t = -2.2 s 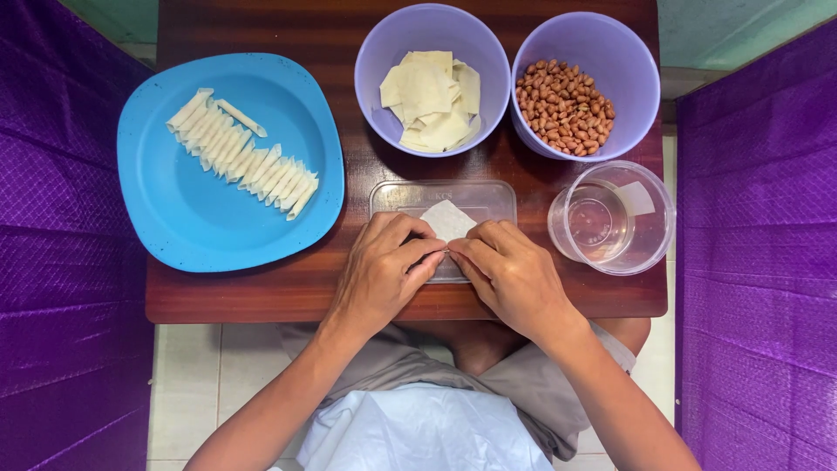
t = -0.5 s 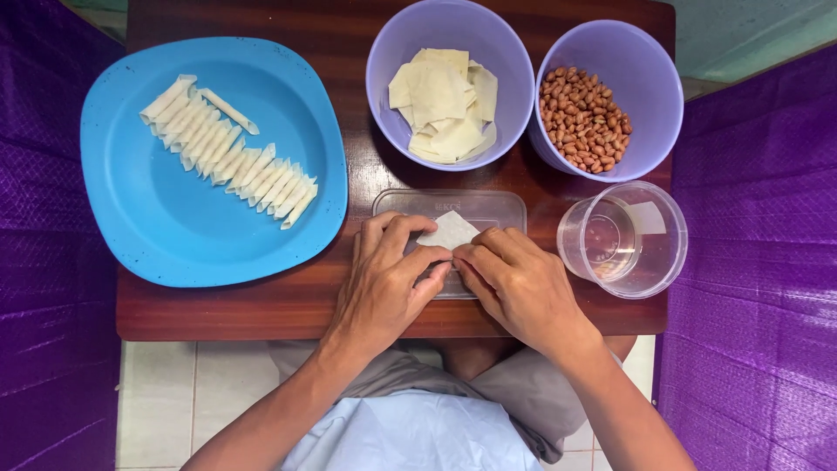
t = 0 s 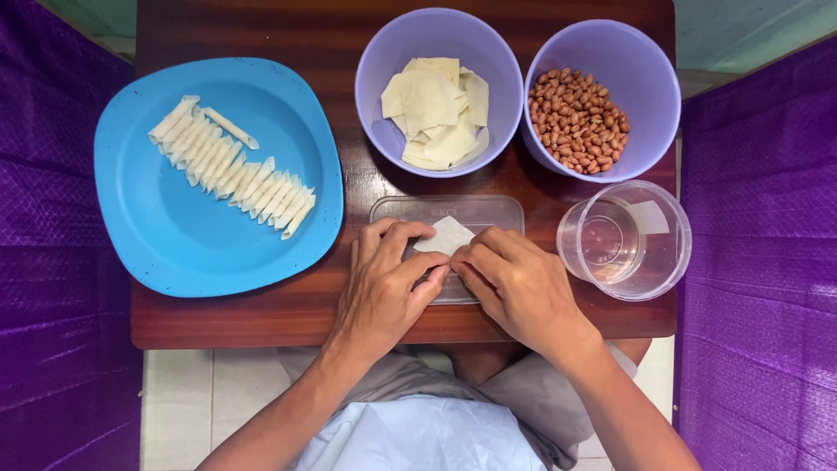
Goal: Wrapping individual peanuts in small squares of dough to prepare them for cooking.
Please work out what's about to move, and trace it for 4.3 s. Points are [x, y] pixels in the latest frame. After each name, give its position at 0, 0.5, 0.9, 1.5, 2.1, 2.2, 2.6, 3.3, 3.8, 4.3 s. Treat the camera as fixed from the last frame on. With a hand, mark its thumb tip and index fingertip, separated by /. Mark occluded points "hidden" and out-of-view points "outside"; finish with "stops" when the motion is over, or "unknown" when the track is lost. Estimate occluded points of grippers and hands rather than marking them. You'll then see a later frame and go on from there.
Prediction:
left hand: [446, 268]/[446, 264] [446, 268]/[446, 262] [445, 264]/[441, 262] [444, 263]/[440, 261] [443, 263]/[440, 261] [444, 263]/[440, 259] [443, 261]/[440, 259] [441, 255]/[438, 251] [439, 254]/[434, 250] [431, 253]/[428, 245]
right hand: [460, 261]/[461, 265] [461, 263]/[466, 265] [456, 264]/[458, 262] [457, 262]/[457, 259] [459, 261]/[457, 259] [459, 260]/[457, 258] [459, 259]/[456, 257] [461, 255]/[457, 257] [459, 252]/[456, 252] [459, 249]/[450, 245]

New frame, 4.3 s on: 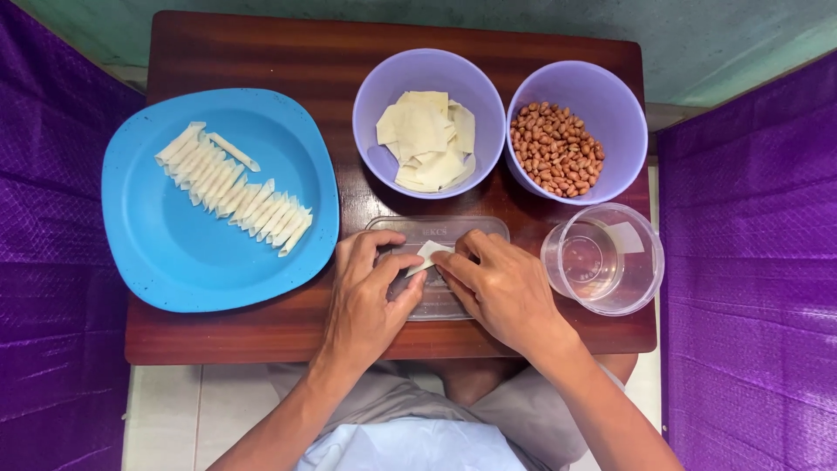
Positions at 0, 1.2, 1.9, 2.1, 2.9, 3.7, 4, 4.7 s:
small dough wrapper roll: [429, 255] [427, 256] [500, 281] [527, 282] [537, 283] [533, 285] [545, 299] [540, 295]
left hand: [423, 274]/[420, 266] [436, 286]/[441, 272] [522, 286]/[522, 309] [558, 292]/[548, 312] [564, 292]/[553, 308] [561, 295]/[552, 312] [575, 311]/[563, 328] [563, 314]/[557, 321]
right hand: [451, 270]/[442, 265] [449, 264]/[441, 257] [685, 298]/[638, 278] [684, 283]/[630, 270] [671, 270]/[625, 278] [611, 318]/[610, 315] [628, 315]/[595, 306] [612, 336]/[609, 294]

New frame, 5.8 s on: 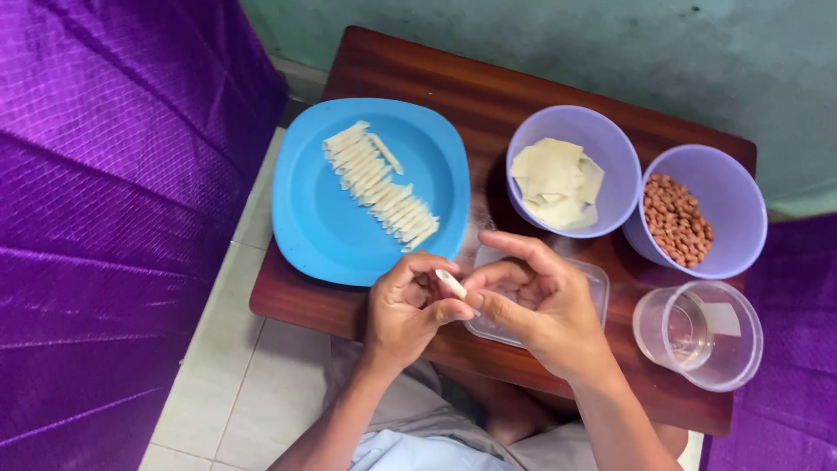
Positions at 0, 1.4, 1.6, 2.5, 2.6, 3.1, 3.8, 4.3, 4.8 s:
small dough wrapper roll: [452, 284] [413, 170] [417, 186] stops
left hand: [468, 314]/[452, 273] [371, 170]/[370, 154] [373, 168]/[373, 155] [571, 201]/[579, 193] [557, 200]/[566, 188] [559, 195]/[554, 195] [560, 192]/[557, 191] [553, 201]/[545, 203] [544, 201]/[542, 202]
right hand: [479, 303]/[485, 240] [430, 172]/[421, 130] [429, 170]/[421, 128] [642, 236]/[647, 207] [635, 242]/[642, 212] [630, 245]/[641, 216] stops

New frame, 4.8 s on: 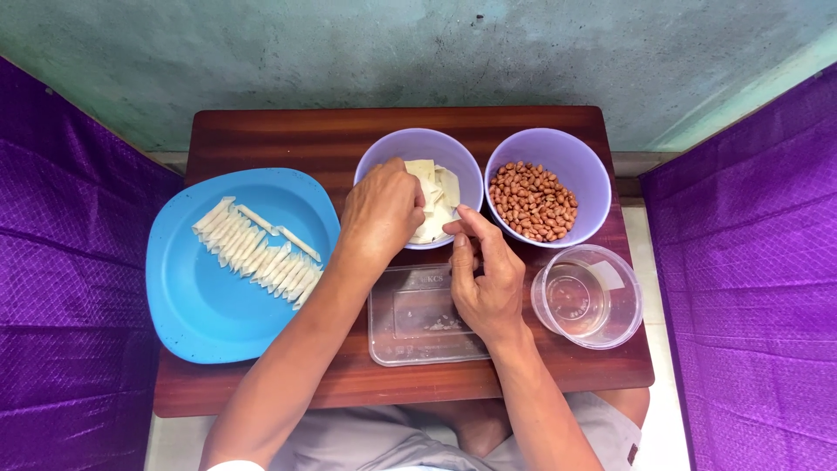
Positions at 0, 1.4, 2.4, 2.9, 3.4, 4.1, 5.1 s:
small dough square: hidden [415, 188] [429, 194] [424, 182] [432, 250] [432, 292] [440, 302]
left hand: [412, 211]/[411, 213] [401, 177]/[412, 148] [412, 200]/[421, 181] [415, 177]/[419, 177] [423, 251]/[428, 212] [427, 308]/[417, 296] [422, 307]/[415, 303]
right hand: [462, 235]/[459, 207] [432, 181]/[446, 142] [439, 193]/[453, 161] [437, 195]/[467, 150] [452, 253]/[485, 209] [449, 311]/[452, 281] [466, 317]/[471, 291]

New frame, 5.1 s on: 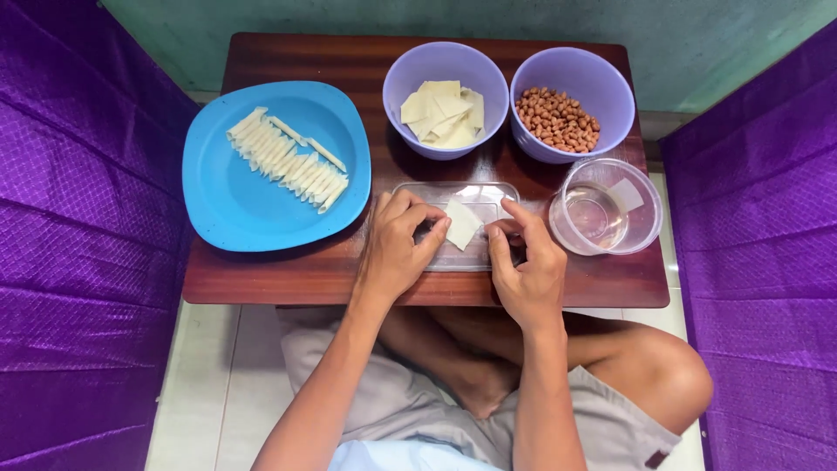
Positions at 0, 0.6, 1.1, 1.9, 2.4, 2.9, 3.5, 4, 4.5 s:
left hand: [451, 223]/[443, 222] [448, 218]/[438, 215] [456, 227]/[447, 202] [471, 245]/[463, 205] [552, 122]/[558, 118] [531, 107]/[541, 104] [532, 107]/[544, 107] [533, 105]/[545, 104] [523, 113]/[545, 107]
right hand: [494, 228]/[501, 200] [501, 217]/[507, 192] [502, 225]/[499, 218] [536, 245]/[522, 250] [546, 161]/[530, 128] [578, 106]/[560, 105] [553, 132]/[547, 120] [582, 89]/[577, 105] [558, 120]/[550, 117]

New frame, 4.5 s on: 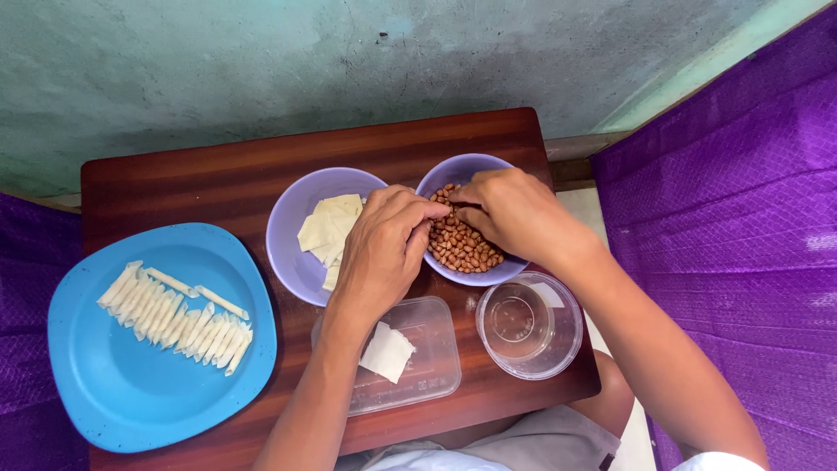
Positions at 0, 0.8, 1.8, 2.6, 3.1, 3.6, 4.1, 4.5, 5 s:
left hand: [423, 225]/[446, 215] [426, 224]/[451, 215] [420, 298]/[437, 286] [375, 397]/[375, 391] [372, 393]/[372, 389] stops
right hand: [467, 213]/[460, 205] [486, 210]/[484, 215] [486, 300]/[474, 299] [388, 391]/[380, 393] [384, 398]/[375, 392] [378, 387]/[374, 387] [377, 384]/[375, 384] [381, 393]/[374, 389] [376, 385]/[376, 383]

